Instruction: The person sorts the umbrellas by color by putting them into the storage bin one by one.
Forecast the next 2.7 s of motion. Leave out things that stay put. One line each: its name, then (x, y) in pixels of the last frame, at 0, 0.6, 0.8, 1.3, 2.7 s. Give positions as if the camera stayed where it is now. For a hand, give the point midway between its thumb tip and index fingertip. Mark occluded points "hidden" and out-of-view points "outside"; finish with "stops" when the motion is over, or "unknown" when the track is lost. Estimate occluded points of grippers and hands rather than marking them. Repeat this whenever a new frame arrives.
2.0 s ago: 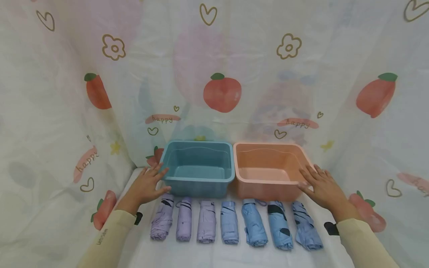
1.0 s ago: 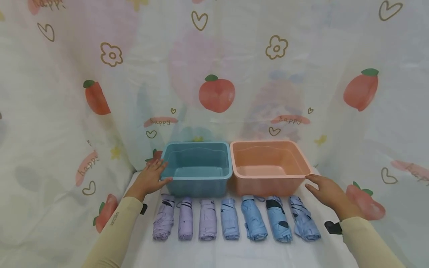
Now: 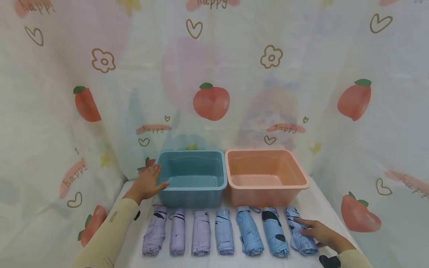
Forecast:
periwinkle folded umbrella with thin black markings: (300, 232) (298, 232) (297, 232) (297, 232) (305, 178)
right hand: (301, 223) (295, 226) (295, 226) (293, 226) (310, 169)

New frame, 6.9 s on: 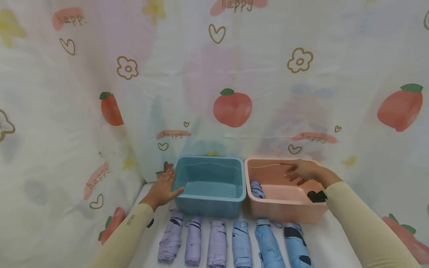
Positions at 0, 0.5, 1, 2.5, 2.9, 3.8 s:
blue folded umbrella with black patches: (297, 246) (297, 246) (297, 246) (314, 247) (327, 239) (321, 207)
right hand: (287, 169) (326, 196) (324, 227) (313, 233) (323, 226) (317, 197)

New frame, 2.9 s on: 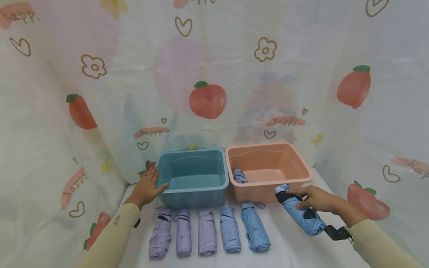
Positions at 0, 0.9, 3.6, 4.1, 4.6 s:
blue folded umbrella with black patches: (300, 211) (293, 183) hidden hidden (252, 177)
right hand: (297, 200) (290, 176) unknown

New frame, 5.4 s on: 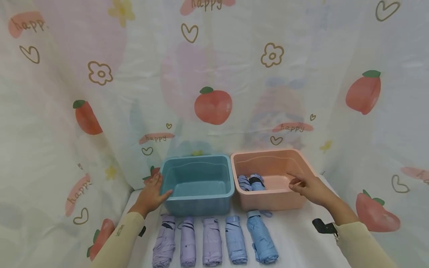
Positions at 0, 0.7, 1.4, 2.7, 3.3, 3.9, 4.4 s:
sky-blue folded umbrella with wrist loop: (262, 238) (262, 238) (262, 238) (261, 238) (281, 235) (301, 189) (295, 169)
right hand: (295, 178) (290, 218) (269, 227) (265, 229) (282, 228) (302, 183) (296, 165)

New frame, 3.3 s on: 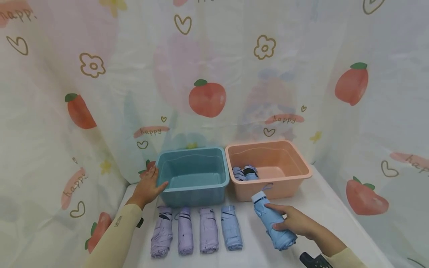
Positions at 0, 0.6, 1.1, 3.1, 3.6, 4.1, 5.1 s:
sky-blue folded umbrella with wrist loop: (273, 222) (292, 178) (287, 160) hidden hidden (263, 173) (263, 173)
right hand: (275, 215) (293, 172) (288, 156) unknown

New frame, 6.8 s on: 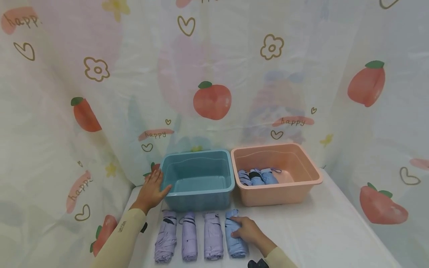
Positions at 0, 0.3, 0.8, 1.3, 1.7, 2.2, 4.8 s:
pale blue folded umbrella with black lines: (235, 234) (236, 234) (252, 231) (282, 210) (300, 182) (300, 164) hidden
right hand: (238, 225) (239, 224) (254, 224) (284, 200) (302, 173) (303, 156) unknown

